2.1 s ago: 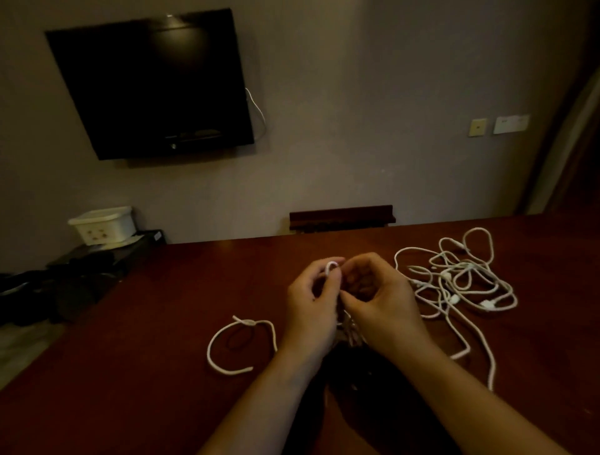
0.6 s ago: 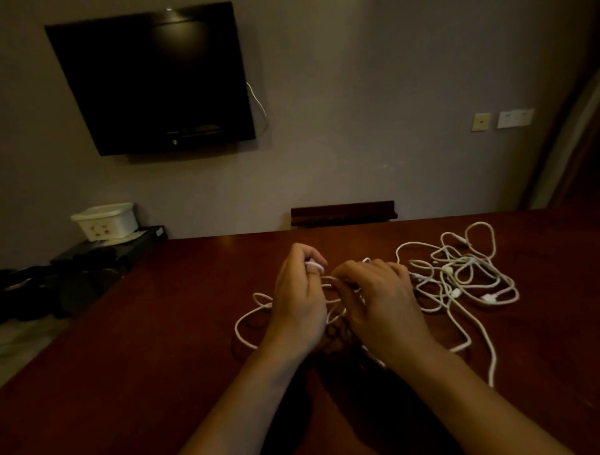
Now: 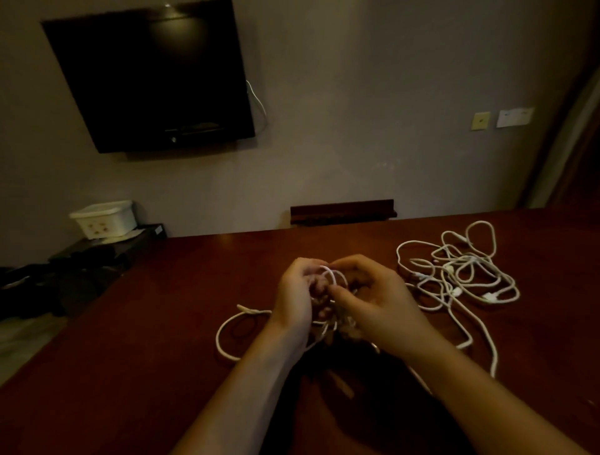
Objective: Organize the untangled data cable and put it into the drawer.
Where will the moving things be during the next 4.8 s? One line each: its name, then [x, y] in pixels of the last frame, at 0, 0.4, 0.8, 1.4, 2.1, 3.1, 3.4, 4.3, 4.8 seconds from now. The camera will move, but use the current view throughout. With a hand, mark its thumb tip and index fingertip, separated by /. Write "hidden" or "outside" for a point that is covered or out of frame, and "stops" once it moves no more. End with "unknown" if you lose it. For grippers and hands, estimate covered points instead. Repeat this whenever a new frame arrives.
white data cable: [330, 286] [337, 288] [327, 282] [316, 288] [329, 270] [324, 271] [323, 281] [325, 273] [322, 284]
left hand: [319, 262]/[344, 275] [340, 264]/[347, 279] [319, 259]/[329, 279] [285, 246]/[283, 268] [315, 253]/[322, 277] [339, 255]/[343, 264] [311, 245]/[335, 258] [312, 252]/[344, 258] [309, 254]/[338, 265]
right hand: [332, 286]/[326, 268] [341, 289]/[335, 266] [342, 284]/[334, 249] [360, 270]/[363, 282] [337, 294]/[327, 291] [337, 276]/[339, 267] [340, 270]/[332, 266] [334, 281]/[331, 263] [340, 278]/[332, 264]

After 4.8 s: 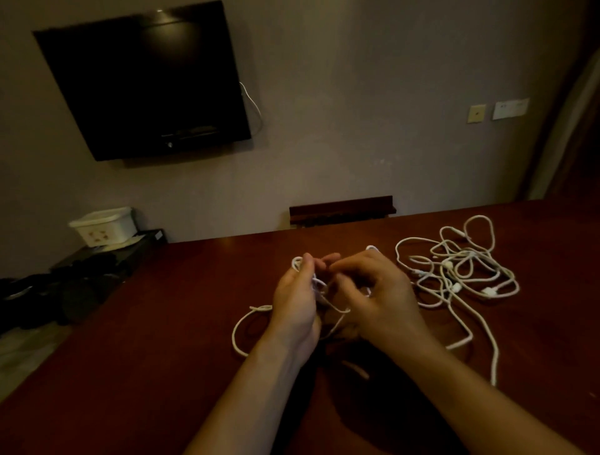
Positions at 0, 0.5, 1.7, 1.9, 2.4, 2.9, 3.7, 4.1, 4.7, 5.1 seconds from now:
white data cable: [321, 285] [313, 304] [326, 277] [325, 272] [318, 271] [321, 270] [293, 271] [317, 270] [318, 276] [312, 275]
left hand: [307, 256]/[336, 266] [279, 244]/[293, 265] [318, 262]/[322, 278] [327, 268]/[323, 285] [326, 266]/[320, 240] [332, 267]/[327, 288] [308, 262]/[310, 275] [343, 271]/[339, 276] [338, 271]/[333, 305] [341, 270]/[328, 301]
right hand: [338, 278]/[330, 265] [337, 296]/[329, 279] [341, 285]/[340, 262] [352, 267]/[344, 268] [349, 275]/[327, 278] [357, 258]/[350, 265] [319, 314]/[309, 271] [341, 293]/[337, 277] [334, 293]/[335, 271] [345, 289]/[330, 281]

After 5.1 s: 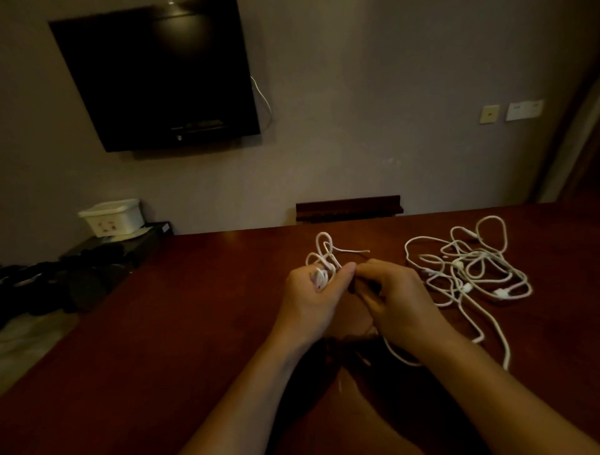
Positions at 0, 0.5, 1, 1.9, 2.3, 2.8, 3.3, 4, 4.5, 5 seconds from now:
white data cable: [322, 270] [344, 261] [343, 266] [322, 283] [318, 276] [324, 274] [332, 279] [332, 280] [341, 278] [367, 282]
left hand: [352, 265]/[338, 296] [348, 262]/[351, 284] [331, 253]/[338, 281] [298, 251]/[322, 262] [284, 242]/[318, 254] [298, 238]/[332, 255] [315, 243]/[333, 260] [315, 249]/[321, 268] [327, 254]/[329, 263] [359, 284]/[370, 280]
right hand: [355, 285]/[340, 277] [381, 256]/[385, 254] [357, 261]/[357, 245] [338, 300]/[339, 279] [341, 265]/[316, 285] [337, 270]/[320, 283] [341, 277]/[333, 287] [341, 274]/[328, 275] [347, 269]/[330, 266] [357, 282]/[359, 269]

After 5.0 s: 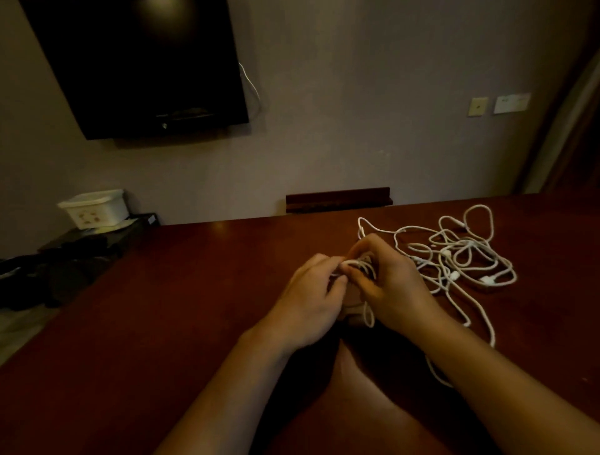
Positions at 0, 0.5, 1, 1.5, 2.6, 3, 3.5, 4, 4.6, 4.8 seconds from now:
white data cable: [356, 270] [335, 266] [322, 255] [332, 263] [331, 273] [304, 250] [304, 251] [296, 258] [300, 262] [302, 261]
left hand: [347, 272]/[359, 268] [335, 266]/[349, 270] [326, 248]/[340, 266] [338, 248]/[352, 268] [341, 249]/[345, 275] [291, 232]/[308, 252] [317, 236]/[333, 248] [290, 228]/[305, 260] [312, 251]/[306, 269] [314, 247]/[323, 267]
right hand: [345, 270]/[348, 257] [342, 262]/[346, 235] [341, 266]/[331, 254] [341, 279]/[334, 264] [344, 261]/[356, 245] [342, 262]/[329, 263] [325, 290]/[309, 275] [325, 292]/[323, 290] [342, 268]/[349, 272] [342, 260]/[336, 266]

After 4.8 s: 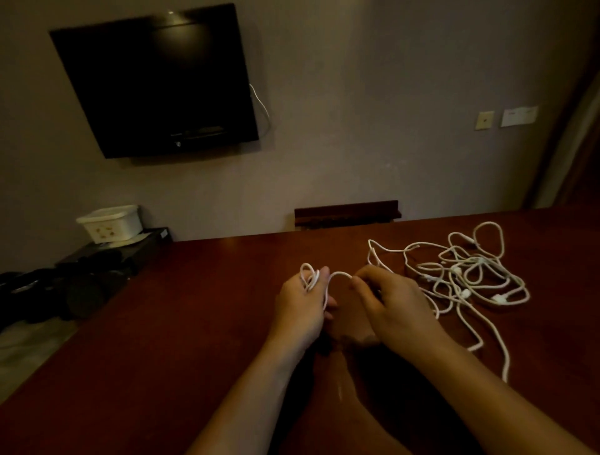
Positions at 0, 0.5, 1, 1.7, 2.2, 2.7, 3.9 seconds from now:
white data cable: [313, 280] [303, 271] [302, 286] [328, 283] [296, 276] [313, 273] [307, 281]
left hand: [325, 265]/[334, 285] [307, 252]/[320, 280] [296, 257]/[312, 276] [350, 271]/[351, 302] [302, 252]/[307, 279] [306, 243]/[330, 279] [296, 238]/[310, 258]
right hand: [352, 279]/[347, 285] [344, 283]/[337, 298] [326, 305]/[321, 307] [346, 290]/[350, 301] [347, 287]/[350, 305] [346, 271]/[330, 288] [346, 287]/[340, 289]

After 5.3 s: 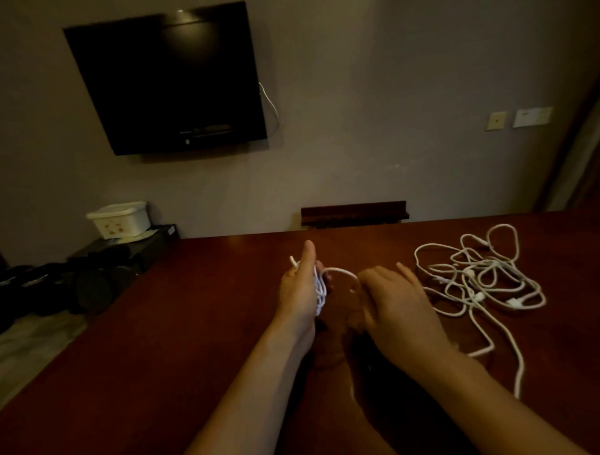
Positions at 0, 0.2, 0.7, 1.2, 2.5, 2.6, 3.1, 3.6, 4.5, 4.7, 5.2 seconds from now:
white data cable: [320, 286] [331, 293] [332, 290] [338, 282] [315, 279] [319, 279] [338, 277] [316, 283] [336, 289] [335, 277] [346, 293]
left hand: [315, 243]/[328, 272] [337, 251]/[352, 285] [345, 257]/[355, 295] [350, 256]/[357, 288] [314, 254]/[320, 267] [315, 250]/[325, 266] [354, 266]/[358, 272] [327, 253]/[319, 295] [348, 249]/[369, 276] [350, 258]/[366, 285] [366, 274]/[359, 297]
right hand: [353, 293]/[346, 289] [351, 282]/[345, 268] [347, 297]/[335, 294] [359, 279]/[356, 291] [349, 283]/[344, 284] [351, 281]/[348, 290] [360, 277]/[352, 285] [341, 324]/[325, 312] [348, 288]/[336, 283] [348, 296]/[351, 289] [363, 297]/[362, 293]

